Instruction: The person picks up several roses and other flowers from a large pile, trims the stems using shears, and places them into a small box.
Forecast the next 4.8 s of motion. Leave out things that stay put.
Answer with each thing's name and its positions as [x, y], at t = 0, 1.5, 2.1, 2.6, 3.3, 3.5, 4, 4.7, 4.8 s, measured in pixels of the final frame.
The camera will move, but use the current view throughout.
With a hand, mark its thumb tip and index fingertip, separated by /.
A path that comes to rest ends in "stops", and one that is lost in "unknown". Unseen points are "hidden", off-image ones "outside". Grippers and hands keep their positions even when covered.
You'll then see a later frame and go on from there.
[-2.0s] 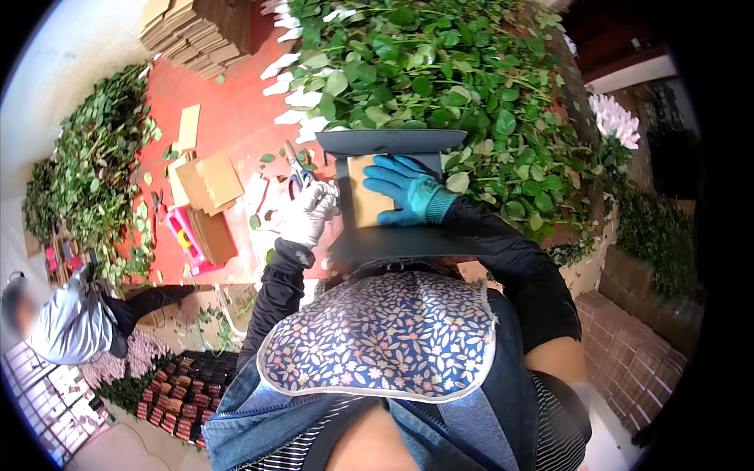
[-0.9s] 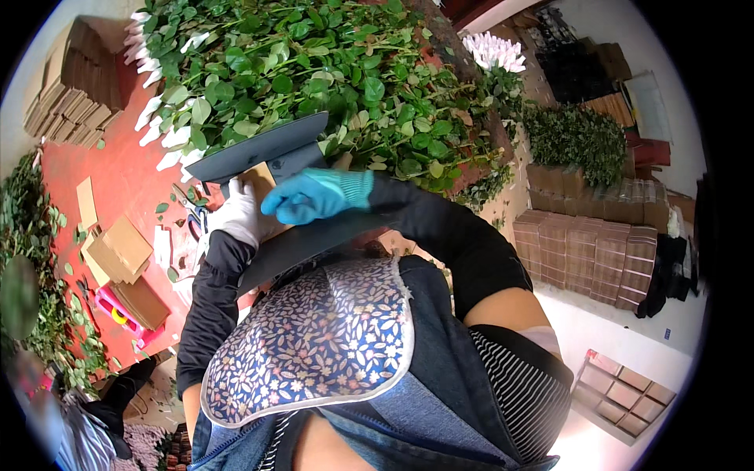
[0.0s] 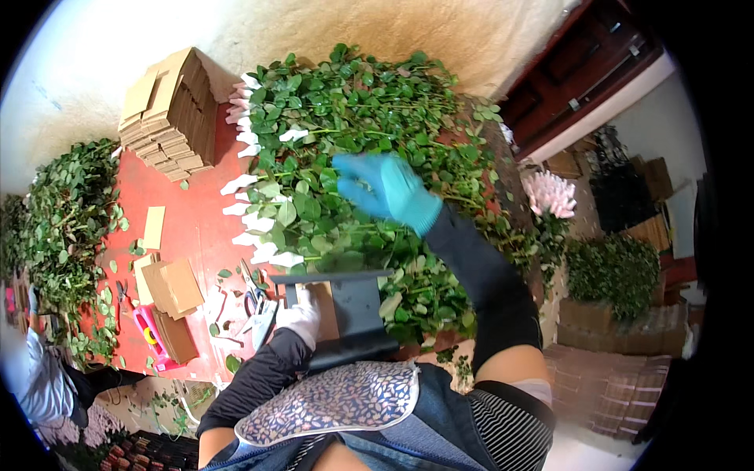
pair of leafy roses: [359, 137] [312, 112] [323, 194] [399, 128] [393, 319] [373, 323] stops
left hand: [315, 332]/[307, 293] [314, 324]/[314, 312] [312, 327]/[308, 298] [315, 329]/[317, 301] [306, 310]/[317, 292] [311, 316]/[315, 295] [313, 332]/[322, 314] [319, 333]/[317, 318] [325, 338]/[321, 319]
right hand: [346, 188]/[341, 161] [335, 118]/[329, 106] [317, 186]/[298, 174] [414, 135]/[401, 122] [415, 325]/[403, 316] [407, 323]/[397, 317] [404, 316]/[396, 306] stops

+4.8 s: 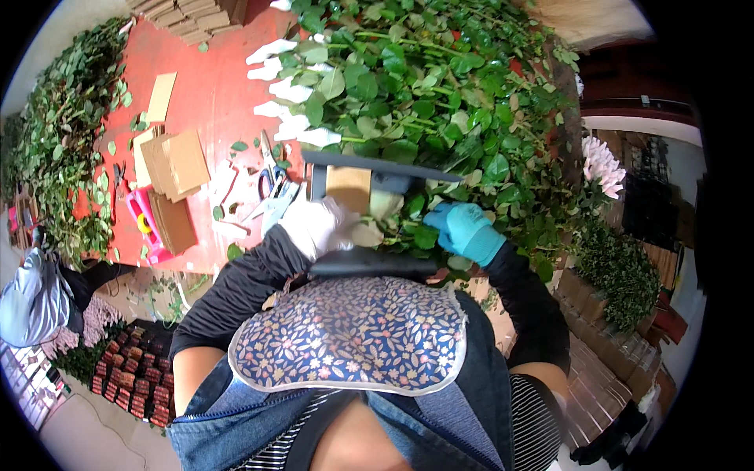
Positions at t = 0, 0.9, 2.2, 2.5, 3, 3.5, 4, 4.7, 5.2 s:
long-stemmed peach rose: hidden hidden hidden [385, 40] outside [407, 152] [411, 234] [415, 218] [406, 228]
left hand: [348, 240]/[345, 216] [356, 227]/[353, 209] [371, 207]/[364, 191] [370, 206]/[362, 190] [370, 215]/[360, 200] [353, 238]/[345, 223] [352, 236]/[359, 220] [338, 228]/[346, 209] [333, 232]/[338, 209]
right hand: [442, 232]/[429, 218] [407, 45]/[410, 34] [411, 122]/[423, 118] [370, 47]/[370, 36] outside [478, 146]/[453, 116] [456, 236]/[441, 217] [439, 218]/[429, 208] [461, 223]/[454, 201]

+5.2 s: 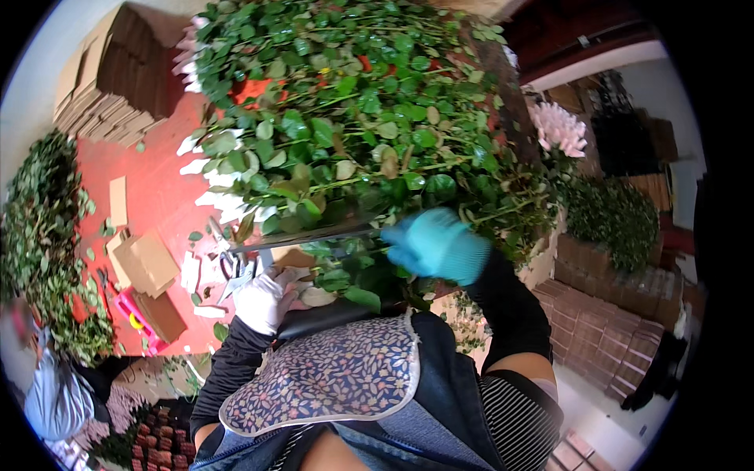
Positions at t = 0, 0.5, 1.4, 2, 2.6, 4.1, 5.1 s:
long-stemmed leafy rose: hidden [340, 181] [380, 227] [365, 248] [365, 248] hidden hidden
long-stemmed pink rose: hidden hidden hidden hidden [311, 118] [348, 224] [338, 234]
white mesh bud sleeves: hidden hidden hidden hidden hidden [299, 246] [283, 256]
left hand: [295, 292]/[292, 270] [301, 293]/[299, 272] [298, 281]/[295, 265] [298, 295]/[300, 272] [304, 292]/[304, 273] [301, 263]/[294, 244] [278, 242]/[278, 239]
right hand: [406, 252]/[394, 233] [355, 191]/[341, 176] [416, 231]/[399, 220] [414, 250]/[399, 227] [370, 120]/[359, 105] [338, 228]/[330, 218] [336, 235]/[324, 217]

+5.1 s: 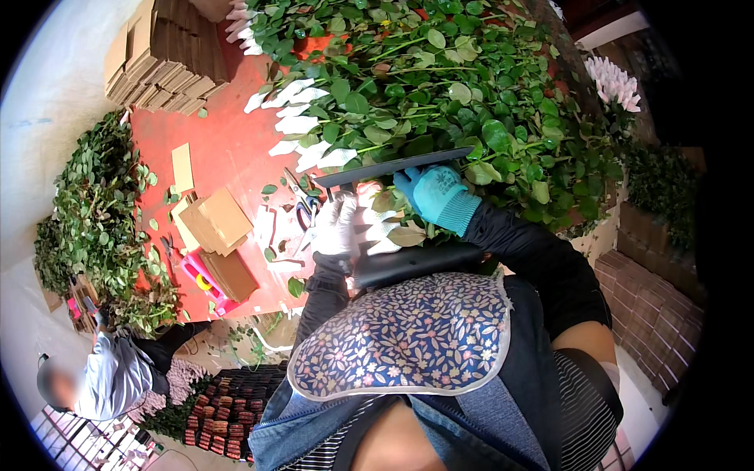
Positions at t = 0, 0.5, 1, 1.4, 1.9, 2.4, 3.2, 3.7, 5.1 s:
white mesh bud sleeves: [359, 214] [321, 225] [352, 219] [335, 229] [317, 243] [343, 241] [327, 233] [268, 224] [365, 244]
left hand: [354, 200]/[354, 198] [324, 205]/[321, 206] [356, 207]/[349, 203] [328, 223]/[324, 221] [303, 236]/[300, 243] [334, 249]/[333, 254] [328, 244]/[325, 247] [280, 232]/[261, 224] [357, 247]/[350, 245]
right hand: [414, 191]/[401, 172] [416, 192]/[408, 177] [416, 194]/[407, 179] [419, 204]/[407, 186] [420, 213]/[416, 204] [429, 224]/[427, 219] [428, 245]/[416, 224] [423, 242]/[407, 221] [420, 235]/[427, 227]

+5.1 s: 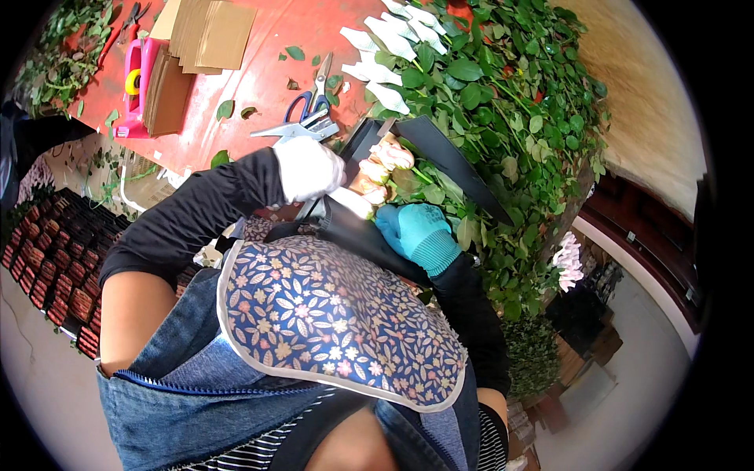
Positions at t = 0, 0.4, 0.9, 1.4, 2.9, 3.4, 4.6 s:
long-stemmed peach rose: hidden hidden hidden [412, 213] [420, 205] [421, 200] [427, 200]
white mesh bud sleeves: [336, 188] [189, 180] hidden hidden hidden hidden hidden
left hand: [325, 183]/[321, 176] [205, 213]/[202, 206] [181, 208]/[180, 202] [363, 196]/[364, 182] [394, 213]/[392, 184] [407, 195]/[410, 172] [406, 208]/[410, 180]
right hand: [384, 223]/[392, 221] [384, 222]/[392, 221] [386, 215]/[397, 207] [399, 211]/[404, 204] [402, 207]/[413, 205] [396, 210]/[411, 207] [406, 204]/[413, 199]

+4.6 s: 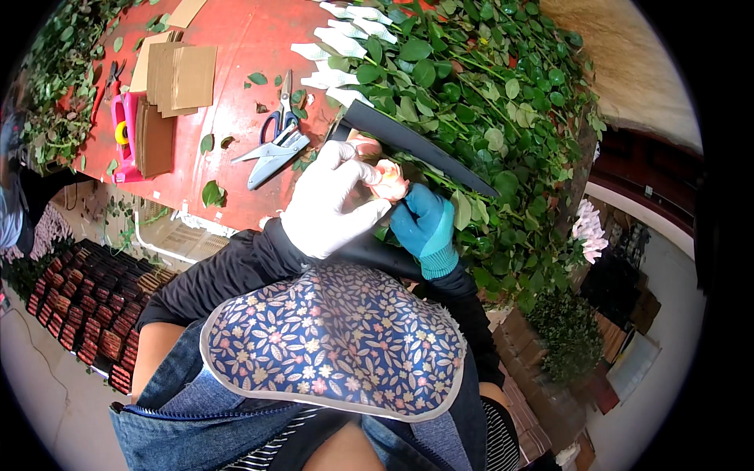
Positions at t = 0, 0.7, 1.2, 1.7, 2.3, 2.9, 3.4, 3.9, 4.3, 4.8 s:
long-stemmed peach rose: [406, 192] [402, 190] [408, 186] [411, 189] [412, 189] [407, 195] [393, 195] [372, 202] stops
left hand: [381, 203]/[378, 174] [385, 202]/[365, 179] [384, 192]/[368, 181] [387, 203]/[377, 196] [383, 212]/[385, 206] [351, 197]/[340, 188] [323, 220]/[352, 146] [359, 185]/[366, 171] [351, 217]/[381, 175] [345, 233]/[368, 169]
right hand: [389, 201]/[395, 194] [381, 205]/[396, 199] [389, 203]/[403, 204] [392, 202]/[403, 201] [387, 200]/[399, 195] [390, 204]/[399, 199] [383, 209]/[392, 202] [368, 209]/[381, 201] [373, 209]/[377, 203] [367, 214]/[378, 204]

